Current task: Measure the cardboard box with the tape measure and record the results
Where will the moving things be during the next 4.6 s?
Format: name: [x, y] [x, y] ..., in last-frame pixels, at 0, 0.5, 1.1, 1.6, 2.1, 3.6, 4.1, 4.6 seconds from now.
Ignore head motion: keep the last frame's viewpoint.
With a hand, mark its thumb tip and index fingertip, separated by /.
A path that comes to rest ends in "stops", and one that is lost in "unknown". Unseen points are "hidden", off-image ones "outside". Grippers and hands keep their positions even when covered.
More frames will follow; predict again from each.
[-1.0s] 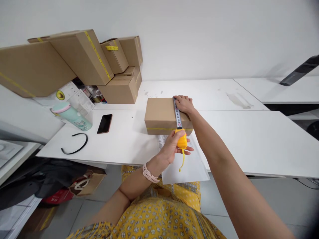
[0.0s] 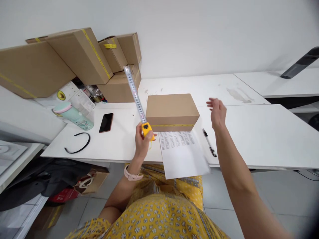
yellow tape measure: [147, 131] [138, 119] [160, 135] [180, 158] [175, 154] [175, 154] [174, 156] [174, 157]
left hand: [153, 130]/[146, 123] [142, 117]/[139, 110] [167, 132]/[163, 125] [187, 155]/[181, 148] [180, 149]/[177, 146] [181, 151]/[176, 144] [181, 155]/[175, 146] [180, 155]/[175, 146]
right hand: [216, 97]/[207, 98] [204, 99]/[209, 84] [188, 105]/[188, 100] [192, 122]/[195, 109] [186, 89]/[182, 88] [180, 99]/[173, 92] stops

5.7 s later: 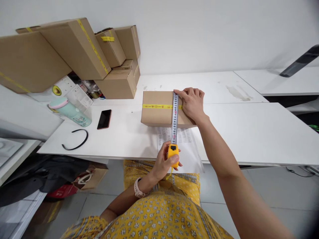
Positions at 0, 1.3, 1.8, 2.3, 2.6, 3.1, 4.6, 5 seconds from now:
cardboard box with yellow tape: [168, 109] [170, 114] [172, 125] [177, 108] [174, 113] stops
yellow tape measure: [173, 155] [144, 158] [136, 148] [137, 129] [141, 129] [165, 180] [161, 108] [161, 108]
black and white pen: [203, 134] [203, 134] [203, 134] [203, 134] [203, 134] [203, 134] [207, 137] [226, 148]
left hand: [179, 155]/[174, 145] [150, 167]/[145, 146] [138, 149]/[132, 138] [139, 130]/[135, 120] [144, 126]/[139, 120] [168, 197]/[173, 167] [169, 132]/[169, 122] [167, 167]/[170, 149]
right hand: [180, 98]/[174, 90] [181, 103]/[180, 95] [189, 145]/[192, 135] [206, 118]/[205, 109] [200, 117]/[198, 110] [240, 135]/[223, 125] [208, 142]/[209, 140] [224, 152]/[228, 145]

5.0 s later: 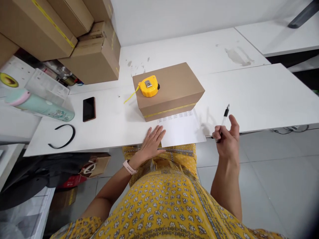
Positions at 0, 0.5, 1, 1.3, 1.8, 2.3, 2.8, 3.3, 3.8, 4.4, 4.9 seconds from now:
black and white pen: [224, 121] [194, 139] [177, 131] [175, 125] [174, 119] stops
left hand: [165, 148]/[166, 131] [160, 139]/[165, 130] stops
right hand: [221, 126]/[225, 118] [211, 136]/[198, 144] [162, 127]/[167, 128] [162, 121]/[165, 124] stops

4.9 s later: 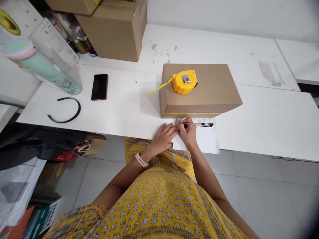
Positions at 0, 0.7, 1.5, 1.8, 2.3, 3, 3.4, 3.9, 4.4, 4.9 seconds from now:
yellow tape measure: [184, 82] [184, 82] [184, 82] [184, 82] [184, 82] [184, 82] [184, 82] [184, 82] [184, 82] [208, 93]
black and white pen: [196, 123] [196, 124] [197, 123] [197, 123] [198, 123] [197, 123] [212, 132] [262, 143] outside outside
left hand: [170, 140]/[178, 131] [171, 140]/[178, 131] [170, 140]/[178, 131] [171, 140]/[178, 131] [170, 140]/[178, 131] [171, 140]/[178, 131] [170, 140]/[178, 131] [172, 141]/[179, 134] [187, 93]/[184, 63] [214, 74]/[208, 85]
right hand: [180, 122]/[181, 125] [180, 121]/[182, 125] [181, 121]/[182, 125] [181, 121]/[183, 125] [181, 121]/[183, 124] [181, 121]/[183, 125] [193, 122]/[194, 126] [239, 127]/[234, 120] [243, 128]/[243, 119] [262, 89]/[219, 106]

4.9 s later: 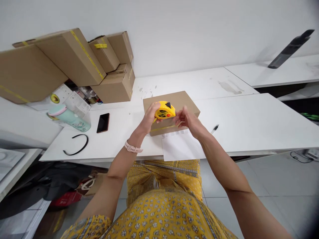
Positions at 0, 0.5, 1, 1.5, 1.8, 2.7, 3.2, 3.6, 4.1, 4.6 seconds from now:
cardboard box with yellow tape: [171, 112] [171, 112] [171, 112] [171, 112] [171, 112] [171, 112] [171, 112] [171, 112] [164, 113] [166, 112]
yellow tape measure: [165, 111] [141, 105] [133, 110] [133, 109] [133, 110] [177, 140] [178, 130] [176, 131] [145, 132] [137, 123]
left hand: [161, 101]/[164, 106] [139, 98]/[140, 103] [131, 103]/[133, 107] [132, 104]/[134, 107] [131, 106]/[135, 108] [178, 138]/[179, 133] [180, 125]/[181, 126] [179, 129]/[177, 126] [150, 133]/[142, 127] [140, 121]/[137, 117]
right hand: [184, 103]/[177, 117] [188, 90]/[194, 97] [186, 98]/[191, 102] [185, 98]/[188, 104] [185, 98]/[188, 104] [168, 91]/[171, 96] [165, 93]/[168, 97] [168, 84]/[169, 90] [191, 106]/[187, 104] [182, 109]/[184, 104]

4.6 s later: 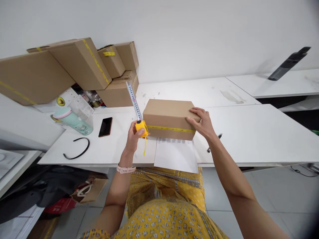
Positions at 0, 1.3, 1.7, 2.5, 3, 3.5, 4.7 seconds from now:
cardboard box with yellow tape: [170, 119] [168, 108] [168, 108] [169, 117] [169, 122] stops
yellow tape measure: [142, 129] [174, 142] [174, 142] [162, 150] [161, 169] [164, 173] [164, 109]
left hand: [144, 128]/[141, 123] [179, 145]/[174, 137] [179, 148]/[174, 137] [166, 158]/[162, 141] [163, 184]/[166, 160] [165, 189]/[168, 156] [166, 129]/[168, 116]
right hand: [187, 117]/[188, 112] [180, 94]/[171, 92] [179, 94]/[171, 92] [178, 102]/[177, 100] [203, 125]/[196, 117] [198, 141]/[197, 140] [196, 164]/[183, 158]

